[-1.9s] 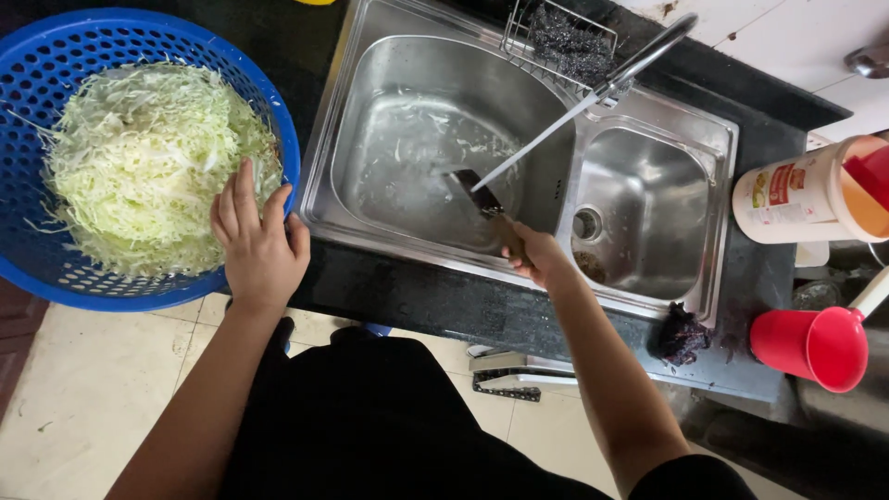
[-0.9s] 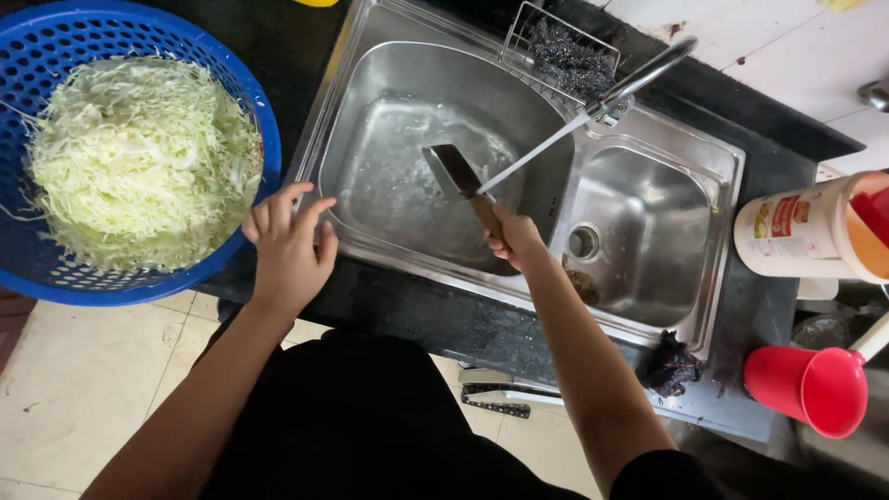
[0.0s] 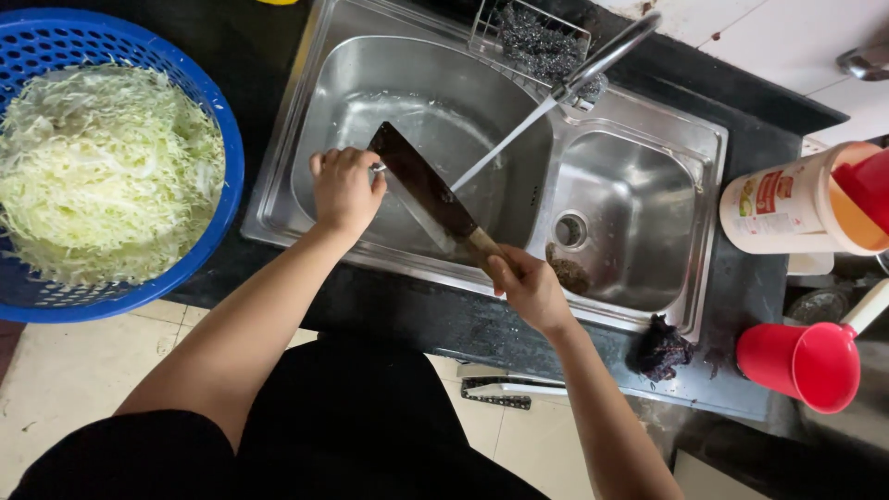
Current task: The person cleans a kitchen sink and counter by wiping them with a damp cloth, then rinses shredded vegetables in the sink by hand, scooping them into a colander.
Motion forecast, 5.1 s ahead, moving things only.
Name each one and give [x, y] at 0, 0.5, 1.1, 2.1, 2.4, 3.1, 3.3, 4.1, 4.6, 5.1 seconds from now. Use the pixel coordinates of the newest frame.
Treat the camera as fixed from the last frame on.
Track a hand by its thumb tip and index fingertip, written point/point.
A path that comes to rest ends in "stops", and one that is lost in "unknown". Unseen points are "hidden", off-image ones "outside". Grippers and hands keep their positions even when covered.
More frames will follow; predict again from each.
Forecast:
cleaver with wooden handle: [435, 197] [429, 200] [450, 186] [419, 173] [361, 129] outside outside hidden hidden hidden
blue plastic colander: [86, 167] [86, 167] [86, 167] [86, 167] [86, 167] [86, 167] [86, 167] [86, 167] [172, 239] [355, 200]
shredded cabbage and carrot: [108, 174] [108, 174] [108, 174] [108, 174] [108, 174] [108, 174] [108, 174] [108, 174] [209, 231] [368, 177]
left hand: [380, 174]/[375, 161] [378, 185]/[371, 185] [372, 197]/[364, 174] [352, 209]/[353, 187] [134, 189]/[127, 158] outside outside outside [24, 225]/[47, 209] [280, 126]/[290, 92]
right hand: [493, 261]/[489, 251] [491, 263]/[490, 252] [496, 255]/[502, 229] [468, 234]/[467, 227] [405, 218]/[416, 191] outside outside outside [288, 330]/[300, 279] [427, 283]/[416, 269]

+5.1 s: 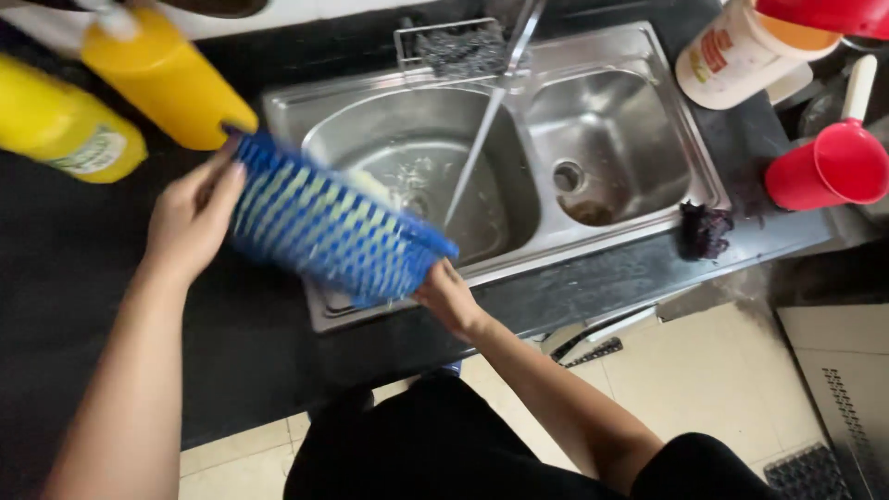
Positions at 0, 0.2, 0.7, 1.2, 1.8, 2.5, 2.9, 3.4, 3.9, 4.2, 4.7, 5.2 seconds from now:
blue plastic colander: [333, 225] [387, 182] [370, 196] [365, 203] [593, 204] [591, 135] stops
shredded cabbage and carrot: [340, 211] [458, 177] [401, 204] [401, 204] [401, 204] [401, 204] [401, 204] [401, 204] [401, 204] [426, 215] [406, 209] [387, 205]
left hand: [237, 176]/[234, 150] [340, 117]/[322, 100] [293, 135]/[288, 132] [274, 147]/[268, 149] [342, 275]/[342, 271] [365, 280]/[365, 270] [319, 262]/[316, 252] [256, 254]/[237, 240] [284, 264]/[254, 252] [297, 263]/[265, 253] stops
right hand: [432, 270]/[420, 269] [476, 231]/[433, 255] [462, 237]/[454, 247] [468, 224]/[459, 237] [689, 220]/[704, 206] [547, 244]/[558, 227] [508, 241]/[509, 230] [507, 199]/[496, 197] [447, 172]/[440, 172] [430, 170]/[448, 161] [417, 239]/[412, 200] [418, 166]/[430, 163]

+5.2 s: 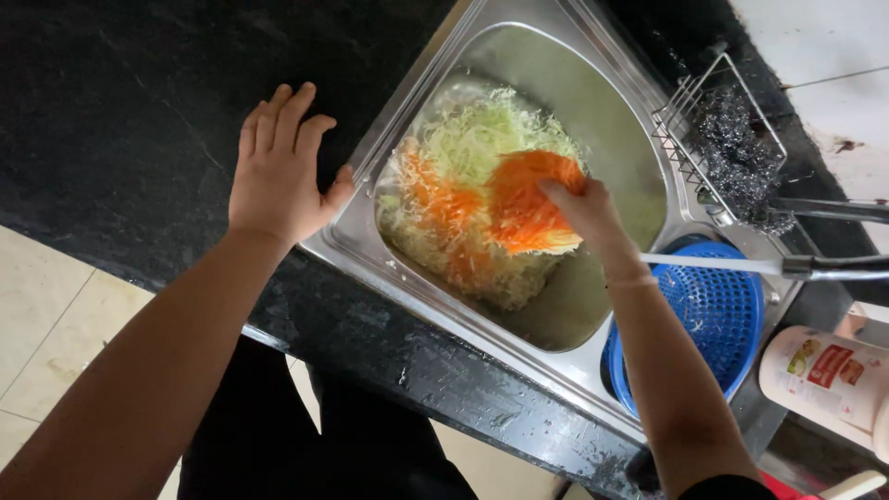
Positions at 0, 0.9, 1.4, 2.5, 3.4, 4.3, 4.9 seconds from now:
right hand: [544, 187]/[551, 190] [569, 172]/[559, 176] [473, 193]/[523, 150] [517, 180]/[514, 172] [584, 187]/[584, 192] [555, 160]/[561, 157] [462, 247]/[465, 219]

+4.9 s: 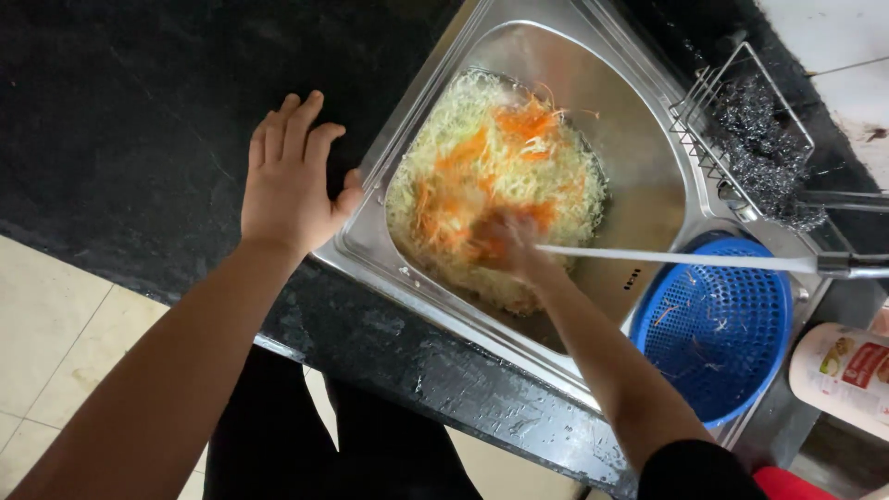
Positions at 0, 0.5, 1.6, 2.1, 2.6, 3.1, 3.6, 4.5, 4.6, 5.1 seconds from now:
shredded cabbage and carrot: [495, 192] [489, 190] [494, 175] [503, 178] [499, 182] [498, 177] [503, 176] [495, 191] stops
right hand: [477, 254]/[479, 225] [481, 256]/[485, 216] [469, 203]/[479, 169] [478, 201]/[494, 178] [470, 231]/[485, 196] [483, 203]/[503, 173] [443, 221]/[452, 185] [474, 127]/[463, 107] [476, 96]/[474, 82] [478, 187]/[491, 179]

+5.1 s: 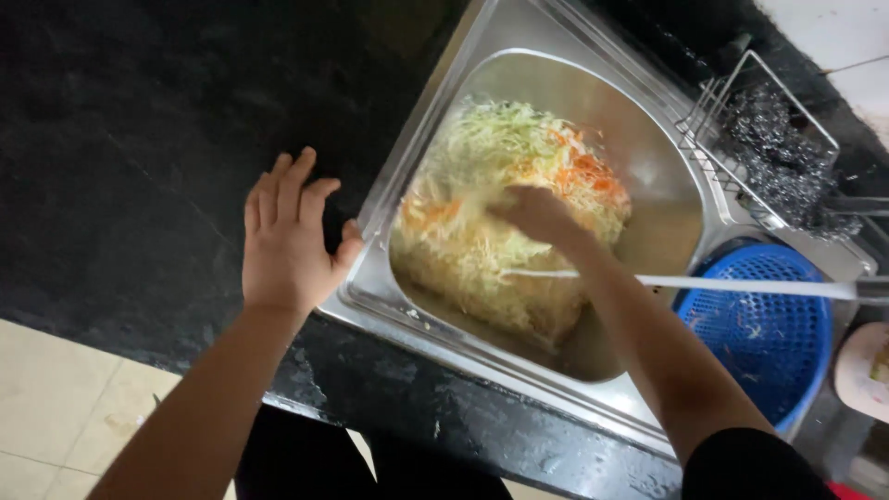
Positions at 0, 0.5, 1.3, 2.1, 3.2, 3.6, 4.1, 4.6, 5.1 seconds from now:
shredded cabbage and carrot: [507, 219] [510, 207] [506, 209] [508, 211] [508, 212] [495, 207] [511, 204] stops
right hand: [487, 217]/[500, 205] [488, 183]/[509, 166] [459, 215]/[469, 181] [472, 215]/[492, 169] [473, 229]/[491, 194] [454, 124]/[470, 104] [492, 234]/[514, 197] [464, 240]/[464, 218] [415, 225]/[410, 184]

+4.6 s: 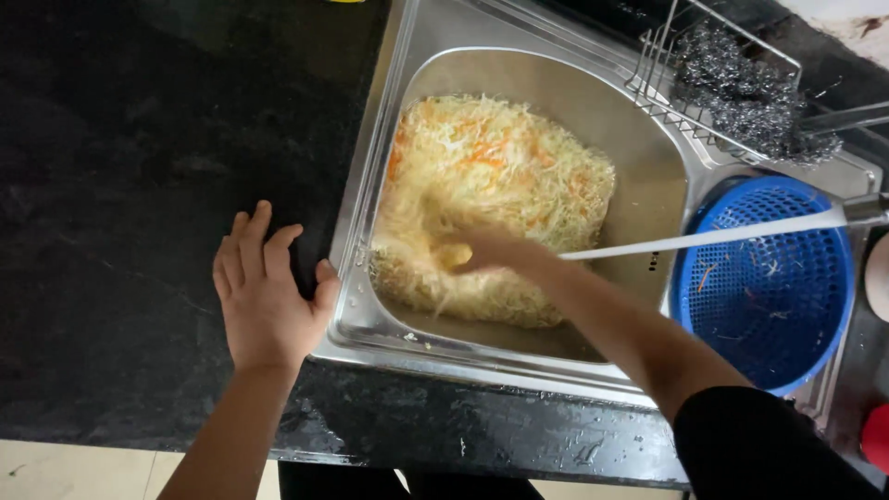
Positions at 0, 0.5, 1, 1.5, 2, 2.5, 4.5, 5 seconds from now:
right hand: [451, 256]/[447, 234] [399, 252]/[385, 213] [492, 227]/[517, 184] [447, 220]/[462, 165] [454, 215]/[472, 166] [511, 285]/[521, 232] [523, 210]/[526, 188] [535, 230]/[554, 232]

